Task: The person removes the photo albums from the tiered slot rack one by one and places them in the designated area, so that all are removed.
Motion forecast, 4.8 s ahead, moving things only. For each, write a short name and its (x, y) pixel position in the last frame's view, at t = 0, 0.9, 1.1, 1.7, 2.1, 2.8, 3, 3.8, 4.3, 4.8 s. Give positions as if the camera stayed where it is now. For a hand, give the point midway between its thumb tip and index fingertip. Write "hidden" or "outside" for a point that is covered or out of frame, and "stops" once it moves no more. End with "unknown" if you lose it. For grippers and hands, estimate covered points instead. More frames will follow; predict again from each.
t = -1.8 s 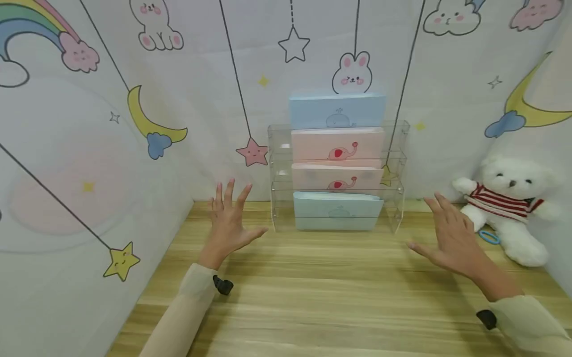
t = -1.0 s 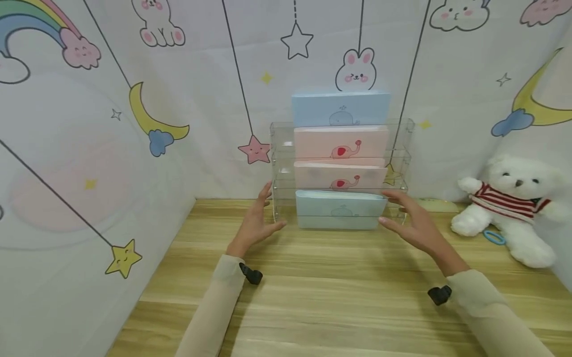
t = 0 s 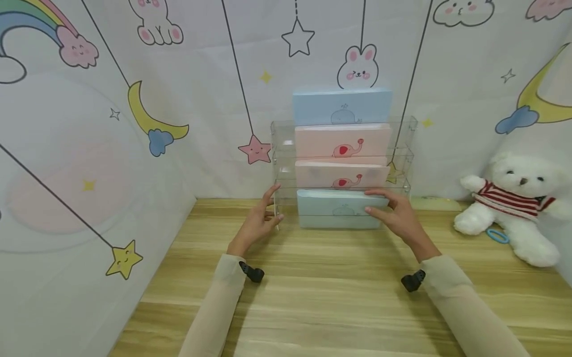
blue whale photo album: (341, 209) (341, 209) (341, 208) (345, 199) (349, 196) (347, 211) (345, 217) (334, 245) (326, 253) (325, 255)
right hand: (358, 200) (357, 197) (356, 196) (365, 186) (371, 181) (370, 191) (367, 194) (350, 215) (341, 222) (339, 226)

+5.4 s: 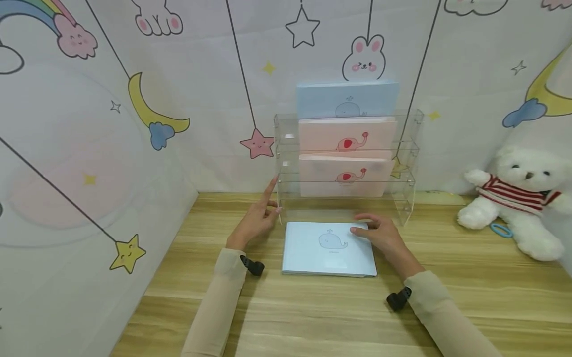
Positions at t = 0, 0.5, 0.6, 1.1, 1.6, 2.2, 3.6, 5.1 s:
pink elephant photo album: (345, 177) (345, 177) (345, 177) (345, 177) (345, 177) (347, 178) (350, 162) (381, 183)
right hand: (346, 223) (362, 207) (363, 199) (382, 166) (376, 160) (362, 161) (369, 145) (407, 156)

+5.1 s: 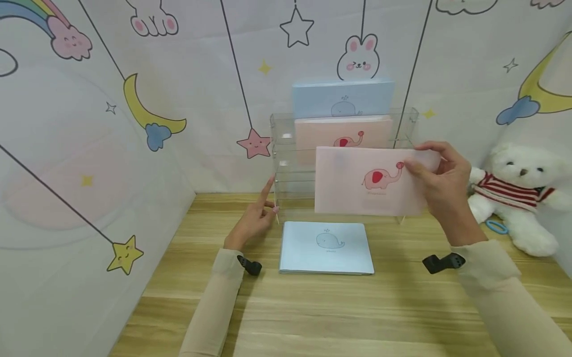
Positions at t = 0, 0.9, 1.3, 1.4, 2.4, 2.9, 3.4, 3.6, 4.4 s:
pink elephant photo album: (374, 180) (404, 211) (412, 222) (416, 228) (422, 243) (420, 243) stops
right hand: (401, 154) (426, 181) (428, 192) (429, 196) (428, 211) (424, 212) (430, 206) (431, 199) (412, 164)

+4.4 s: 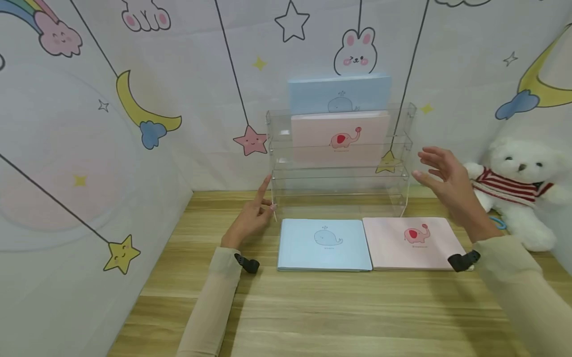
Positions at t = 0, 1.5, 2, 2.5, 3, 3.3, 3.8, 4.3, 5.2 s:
pink elephant photo album: (340, 140) (340, 140) (340, 140) (339, 141) (339, 140) (338, 140) (340, 125) (339, 123) (354, 160)
right hand: (410, 160) (373, 119) (361, 117) (352, 126) (352, 124) (354, 122) (357, 108) (361, 98) (383, 131)

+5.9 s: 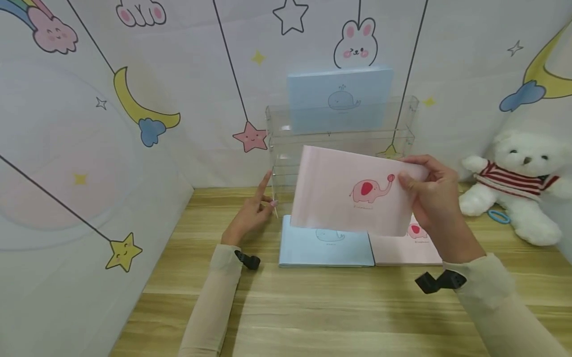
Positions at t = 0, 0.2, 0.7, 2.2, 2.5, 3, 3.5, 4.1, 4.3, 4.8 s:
pink elephant photo album: (357, 191) (352, 206) (350, 236) (333, 294) (332, 299) stops
right hand: (388, 164) (384, 178) (379, 207) (346, 258) (342, 262) (345, 263) (366, 252) (368, 226) (371, 208) (378, 166)

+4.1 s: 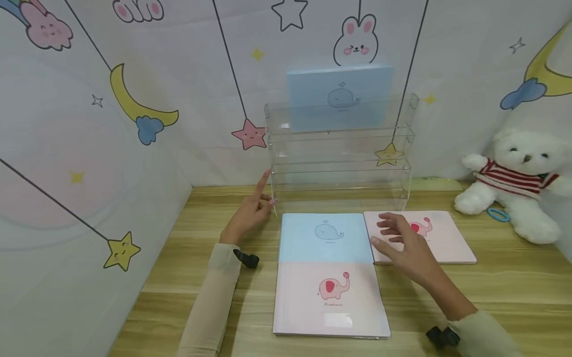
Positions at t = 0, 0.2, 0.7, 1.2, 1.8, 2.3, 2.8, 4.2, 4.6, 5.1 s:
blue whale photo album: (340, 98) (340, 98) (340, 98) (340, 98) (340, 98) (340, 98) (339, 98) (336, 97) (337, 86) (349, 65)
right hand: (368, 225) (370, 207) (378, 164) (385, 122) (388, 82) (381, 72) (372, 71) (354, 74) (358, 63) (376, 39)

